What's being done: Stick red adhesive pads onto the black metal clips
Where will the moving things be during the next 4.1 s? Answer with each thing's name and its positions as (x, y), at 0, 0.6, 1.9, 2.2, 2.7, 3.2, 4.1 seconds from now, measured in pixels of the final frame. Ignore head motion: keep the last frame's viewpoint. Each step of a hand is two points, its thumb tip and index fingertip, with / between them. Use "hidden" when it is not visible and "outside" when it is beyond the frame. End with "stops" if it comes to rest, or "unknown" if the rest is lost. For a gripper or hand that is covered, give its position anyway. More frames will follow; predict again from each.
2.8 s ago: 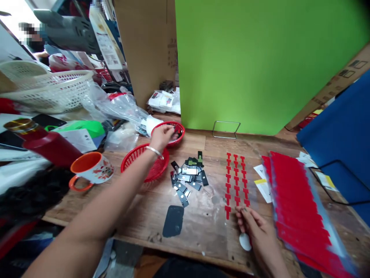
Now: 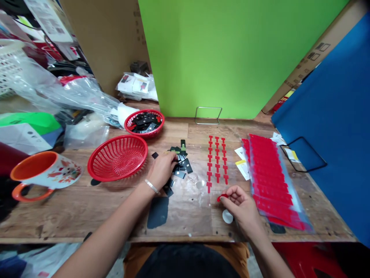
red T-shaped adhesive pad: (222, 197) (221, 193) (211, 194) (211, 193) (213, 192) (211, 191) (213, 189)
black metal clip: hidden (203, 184) (208, 190) stops
left hand: (178, 163)/(179, 160) (204, 188)/(201, 186) (213, 198)/(216, 189) (212, 198)/(216, 189) (213, 193)/(218, 189) (212, 191)/(214, 186) (214, 192)/(217, 187)
right hand: (221, 198)/(227, 196) (221, 194)/(227, 193) (213, 194)/(218, 193) (213, 193)/(217, 193) (213, 193)/(217, 192) (217, 194)/(215, 192) (216, 187)/(219, 189)

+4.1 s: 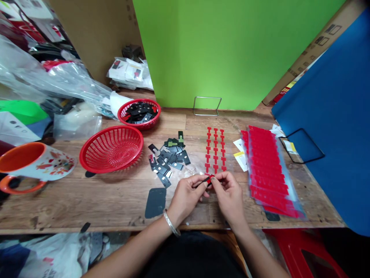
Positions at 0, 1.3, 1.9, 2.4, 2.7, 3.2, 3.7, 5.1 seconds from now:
black metal clip: (206, 181) (204, 183) (145, 112) hidden hidden hidden hidden hidden
black metal clip: hidden hidden hidden hidden hidden hidden (163, 149) (191, 186)
left hand: (211, 183)/(214, 179) (207, 182)/(210, 181) (151, 115)/(149, 107) (169, 159)/(167, 154) (169, 157)/(169, 152) (169, 159)/(165, 152) (169, 152)/(168, 144) (188, 185)/(189, 187)
right hand: (213, 178)/(216, 180) (214, 176)/(209, 180) (215, 183)/(211, 187) (220, 184)/(215, 187) (221, 184)/(216, 188) (222, 185)/(217, 188) (220, 184)/(215, 189) (199, 185)/(193, 185)

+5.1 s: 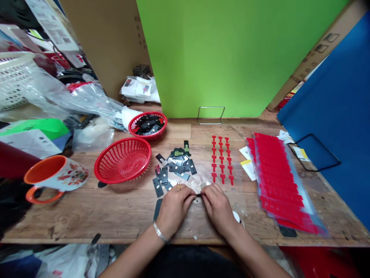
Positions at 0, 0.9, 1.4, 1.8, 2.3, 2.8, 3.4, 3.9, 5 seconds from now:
black metal clip: (198, 195) (206, 199) (205, 205) (201, 188) (205, 183) (205, 183) (208, 185) (209, 186) (212, 186)
left hand: (195, 195)/(197, 197) (207, 199)/(206, 206) (209, 200)/(208, 204) (204, 189)/(202, 191) (207, 181)/(203, 179) (206, 181)/(203, 179) (215, 193)/(212, 182) (215, 195)/(213, 183) (217, 190)/(215, 186)
right hand: (207, 195)/(200, 195) (209, 198)/(209, 202) (210, 197)/(209, 205) (217, 188)/(216, 191) (219, 186)/(215, 185) (221, 188)/(221, 189) (214, 187)/(219, 186) (214, 188)/(217, 186) (221, 183)/(221, 186)

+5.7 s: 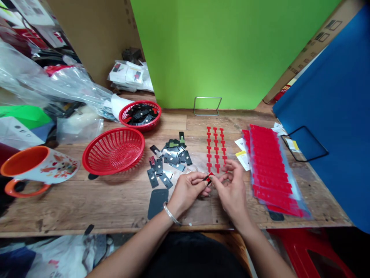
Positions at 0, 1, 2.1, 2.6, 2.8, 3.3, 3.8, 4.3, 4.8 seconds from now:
red T-shaped adhesive pad: (209, 178) (163, 126) hidden hidden hidden hidden hidden hidden hidden
black metal clip: (207, 179) (161, 128) hidden hidden hidden hidden hidden hidden hidden
black metal clip: hidden hidden (171, 159) (199, 184) (203, 180) (197, 169) (199, 166) (199, 164) (204, 169)
left hand: (212, 182)/(212, 179) (163, 130)/(164, 126) (166, 161)/(166, 157) (195, 181)/(200, 178) (201, 178)/(202, 176) (201, 168)/(199, 170) (202, 165)/(201, 164) (201, 163)/(201, 162) (210, 177)/(208, 167)
right hand: (215, 176)/(225, 162) (216, 175)/(211, 178) (207, 184)/(205, 192) (204, 189)/(202, 185) (205, 183)/(206, 182) (215, 168)/(211, 168) (213, 165)/(209, 165) (217, 165)/(218, 166) (210, 171)/(214, 169)

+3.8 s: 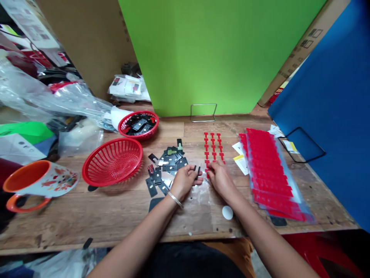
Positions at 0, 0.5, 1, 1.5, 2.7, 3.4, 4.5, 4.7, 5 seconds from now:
black metal clip: (197, 172) (197, 170) (202, 175) (202, 177) (204, 177) (204, 180) hidden hidden hidden
left hand: (200, 171)/(199, 170) (199, 169)/(199, 169) (208, 183)/(206, 174) (208, 185)/(208, 175) (208, 180)/(208, 176) (208, 181)/(209, 178) (152, 134)/(151, 130) (161, 160)/(164, 158) (162, 164)/(162, 163)
right hand: (211, 170)/(208, 171) (215, 170)/(215, 172) (207, 177)/(211, 175) (207, 179)/(211, 176) (210, 173)/(212, 175) (210, 174)/(217, 166) (214, 182)/(211, 188) (216, 184)/(213, 190) (216, 187)/(213, 193)

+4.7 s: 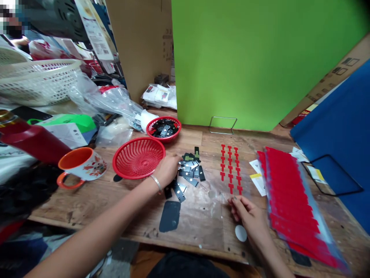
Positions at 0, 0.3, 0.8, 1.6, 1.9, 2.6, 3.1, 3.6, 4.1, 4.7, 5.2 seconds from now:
red T-shaped adhesive pad: (231, 188) (231, 188) (231, 188) (231, 188) (231, 188) (231, 188) (231, 185) (230, 184) (241, 186) (229, 198) (227, 201)
black metal clip: hidden hidden (210, 203) (216, 200) (216, 206) (212, 211) (220, 188) (223, 184) (222, 184) (224, 198) (225, 200)
left hand: (181, 164)/(184, 161) (181, 167)/(181, 167) (202, 199)/(203, 194) (219, 204)/(218, 205) (217, 208)/(220, 211) (208, 213)/(211, 212) (222, 189)/(218, 189) (225, 180)/(222, 178) (224, 180)/(221, 178) (231, 206)/(227, 194) (231, 209)/(227, 196)
right hand: (233, 198)/(229, 203) (232, 201)/(228, 207) (219, 208)/(214, 206) (217, 212)/(217, 212) (223, 209)/(220, 201) (220, 220)/(212, 207) (238, 187)/(235, 187) (235, 186)/(232, 187) (246, 186)/(246, 186) (231, 200)/(234, 199) (231, 203)/(233, 202)

